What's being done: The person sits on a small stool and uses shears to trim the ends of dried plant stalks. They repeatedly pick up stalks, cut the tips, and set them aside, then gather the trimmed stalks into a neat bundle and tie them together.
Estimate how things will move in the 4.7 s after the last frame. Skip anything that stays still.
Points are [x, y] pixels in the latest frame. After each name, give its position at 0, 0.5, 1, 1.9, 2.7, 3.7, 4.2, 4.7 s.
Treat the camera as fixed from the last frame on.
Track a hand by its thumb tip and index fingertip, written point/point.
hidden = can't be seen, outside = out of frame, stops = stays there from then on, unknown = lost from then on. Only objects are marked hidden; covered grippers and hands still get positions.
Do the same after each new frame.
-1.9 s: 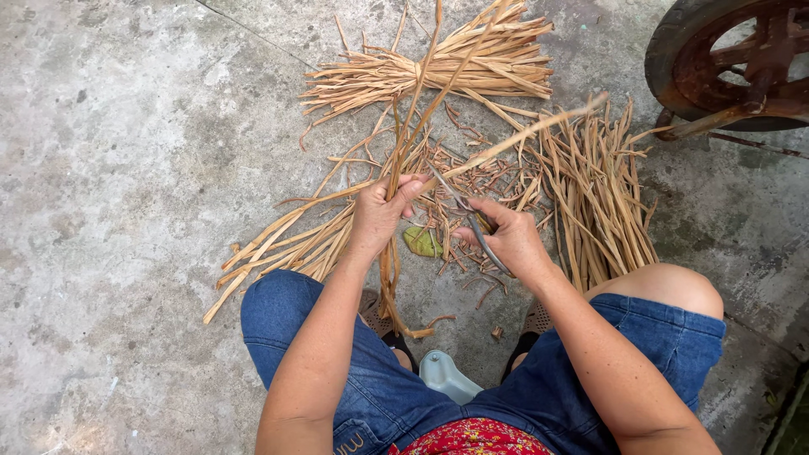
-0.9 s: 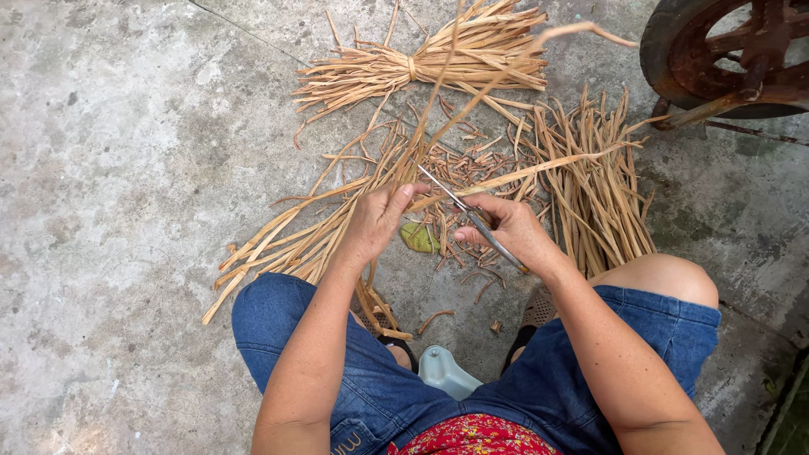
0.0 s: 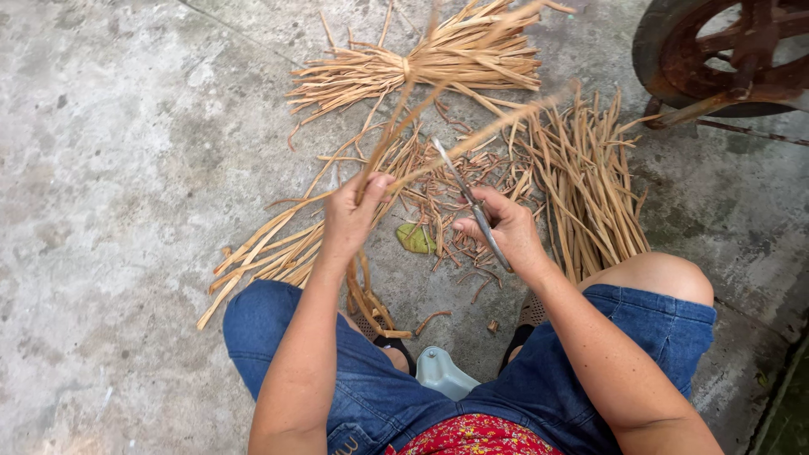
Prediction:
metal shears: [473, 202] [510, 193] [519, 181] [505, 192] [491, 206] [680, 211] [621, 267] [679, 261]
small bunch of dried stalks: [372, 179] [338, 196] [324, 202] [334, 224] [302, 205] [669, 211] [605, 247] hidden
left hand: [383, 182]/[391, 182] [353, 193]/[360, 197] [340, 203]/[349, 208] [351, 221]/[348, 230] [329, 196]/[335, 202] [427, 128]/[428, 111] [329, 219]/[316, 214] [351, 287]/[320, 253]
right hand: [455, 225]/[462, 202] [487, 203]/[490, 186] [500, 189]/[495, 174] [487, 207]/[488, 192] [457, 224]/[469, 183] [647, 219]/[676, 211] [590, 272]/[633, 266] [658, 240]/[698, 249]

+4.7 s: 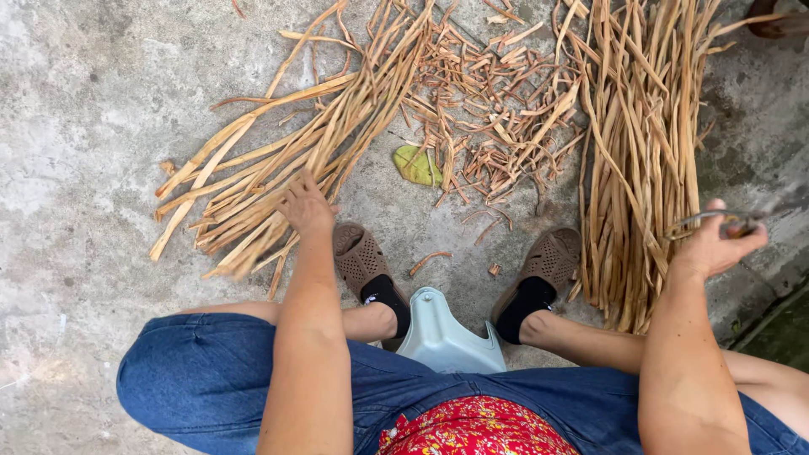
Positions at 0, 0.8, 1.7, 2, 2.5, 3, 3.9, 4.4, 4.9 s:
metal shears: [740, 221] [757, 219] [611, 225] [467, 229] [446, 273] [580, 208] [617, 194] [552, 226] [545, 215]
bunch of dried stalks, one greenish: hidden [318, 136] [291, 138] [397, 141] [389, 127] [404, 162] [468, 156] [447, 152] [471, 164]
left hand: [341, 210]/[301, 167] [330, 142]/[327, 137] [313, 119]/[302, 79] [440, 149]/[438, 120] [388, 110]/[419, 72] [430, 143]/[453, 117] [466, 174]/[501, 150] [465, 169]/[469, 148] [479, 190]/[478, 162]
right hand: [724, 193]/[769, 210] [781, 200]/[801, 194] [564, 246]/[585, 204] [429, 263]/[460, 214] [422, 288]/[436, 262] [543, 228]/[566, 178] [572, 223]/[592, 181] [527, 268]/[553, 201] [521, 254]/[556, 197]

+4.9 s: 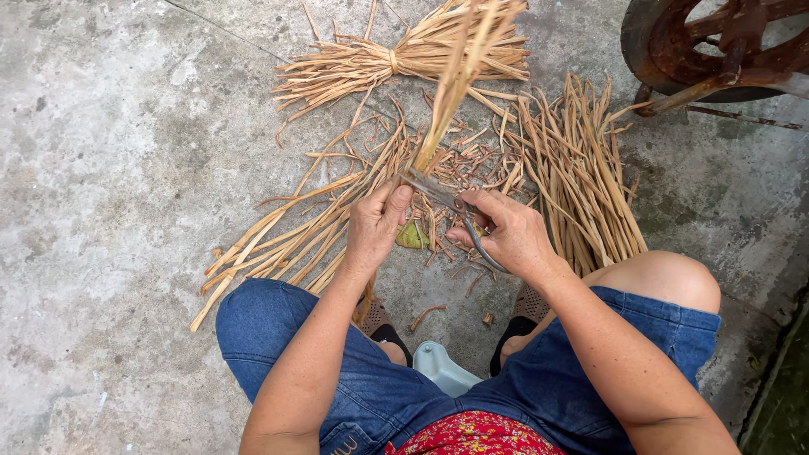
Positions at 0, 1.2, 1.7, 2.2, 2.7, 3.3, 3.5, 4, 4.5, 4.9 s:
metal shears: [459, 209] [511, 189] [486, 203] [482, 208] [482, 207] [486, 211] [492, 201] [473, 215] [471, 218] [466, 217]
bunch of dried stalks, one greenish: [404, 181] [391, 187] [386, 196] [389, 202] [391, 208] [386, 209] [374, 200] [386, 206] stops
left hand: [408, 191]/[414, 184] [390, 197]/[403, 199] [386, 203]/[405, 192] [384, 209]/[402, 218] [387, 213]/[394, 240] [388, 217]/[386, 236] [377, 207]/[379, 223] [384, 212]/[372, 232] [391, 214]/[384, 185] [383, 212]/[387, 205]
right hand: [449, 238]/[464, 196] [482, 207]/[494, 180] [469, 230]/[483, 189] [464, 234]/[476, 194] [465, 234]/[475, 196] [468, 232]/[477, 201] [470, 224]/[480, 199] [458, 243]/[469, 208] stops

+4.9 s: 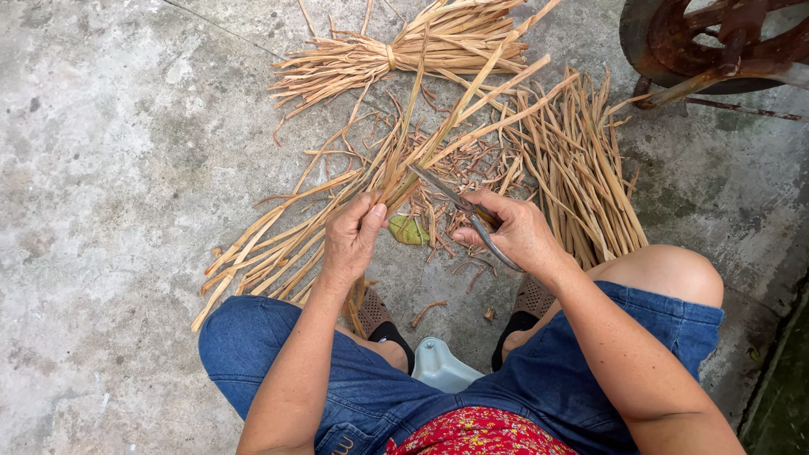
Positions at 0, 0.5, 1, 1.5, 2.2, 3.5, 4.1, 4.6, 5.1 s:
metal shears: [466, 210] [466, 210] [467, 211] [467, 212] [464, 215] [494, 192] [470, 190] [469, 190] [506, 168]
bunch of dried stalks, one greenish: [382, 203] [379, 203] [375, 205] [375, 206] [379, 204] [322, 207] [315, 216] [338, 221] [339, 234]
left hand: [383, 206]/[386, 198] [373, 199]/[387, 210] [371, 201]/[379, 199] [377, 204]/[379, 192] [382, 204]/[384, 185] [310, 213]/[322, 201] [304, 223]/[312, 210] [332, 229]/[333, 214] [329, 242]/[332, 225]
right hand: [456, 238]/[464, 202] [459, 240]/[466, 203] [460, 240]/[469, 203] [464, 246]/[468, 209] [456, 242]/[462, 208] [474, 211]/[477, 192] [457, 213]/[457, 200] [457, 207]/[454, 204] [491, 185]/[488, 171]

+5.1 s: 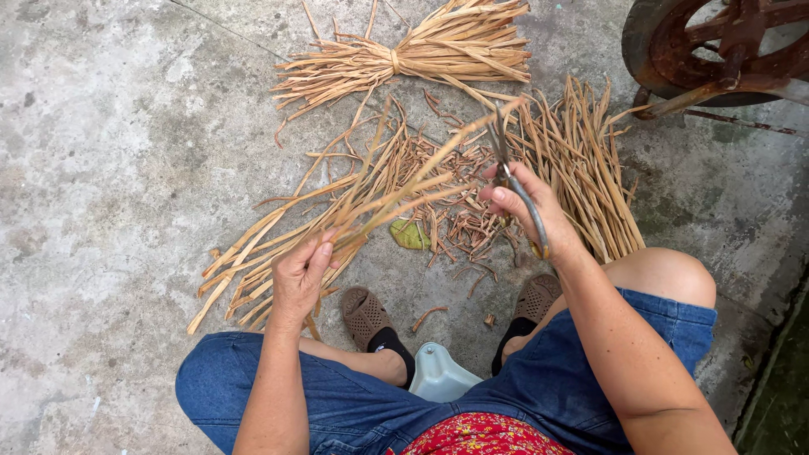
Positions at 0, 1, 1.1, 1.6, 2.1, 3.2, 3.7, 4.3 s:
metal shears: [508, 174] [462, 196] [466, 189] [415, 266] [656, 176] [672, 216] [671, 212] [726, 236]
bunch of dried stalks, one greenish: [339, 238] [347, 262] [339, 248] [342, 214] [651, 174] hidden hidden hidden
bunch of thick dried stalks: hidden hidden hidden hidden hidden [336, 248] [336, 248] [360, 228]
left hand: [329, 245]/[333, 228] [329, 261]/[347, 252] [321, 249]/[337, 236] [334, 199]/[354, 192] [454, 168]/[450, 149] [347, 276]/[316, 235] [332, 273]/[314, 236] [366, 247]/[362, 243]
right hand: [493, 191]/[491, 177] [456, 208]/[448, 212] [459, 200]/[450, 200] [397, 302]/[404, 255] [627, 184]/[647, 171] [660, 193]/[687, 189] [676, 187]/[675, 184] [750, 216]/[737, 208]

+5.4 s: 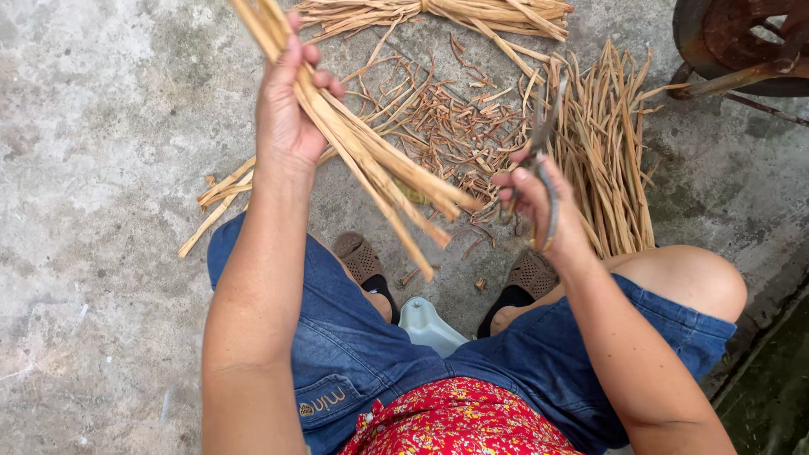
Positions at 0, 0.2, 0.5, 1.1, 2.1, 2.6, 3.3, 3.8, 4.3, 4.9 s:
metal shears: [537, 164] [517, 179] [505, 179] [506, 150] [442, 198] [431, 231] [495, 161] [494, 158] [491, 161] [494, 169]
bunch of thick dried stalks: [310, 95] [294, 89] [310, 87] [322, 103] [379, 99] [318, 92] [398, 108] [420, 124] [418, 125] [409, 126]
left hand: [292, 40]/[296, 19] [249, 36]/[242, 14] [294, 46]/[269, 30] [273, 49]/[277, 57] [394, 80]/[394, 74] [288, 37]/[313, 22] [406, 102]/[418, 113] [431, 127]/[436, 140] [404, 106]/[429, 139] [398, 105]/[422, 137]
right hand: [518, 173]/[516, 160] [506, 177]/[496, 173] [509, 172]/[487, 172] [503, 152]/[488, 146] [414, 224]/[436, 189] [414, 253]/[431, 221] [467, 194]/[493, 144] [471, 188]/[495, 146] [471, 189]/[490, 149] [471, 198]/[488, 156]

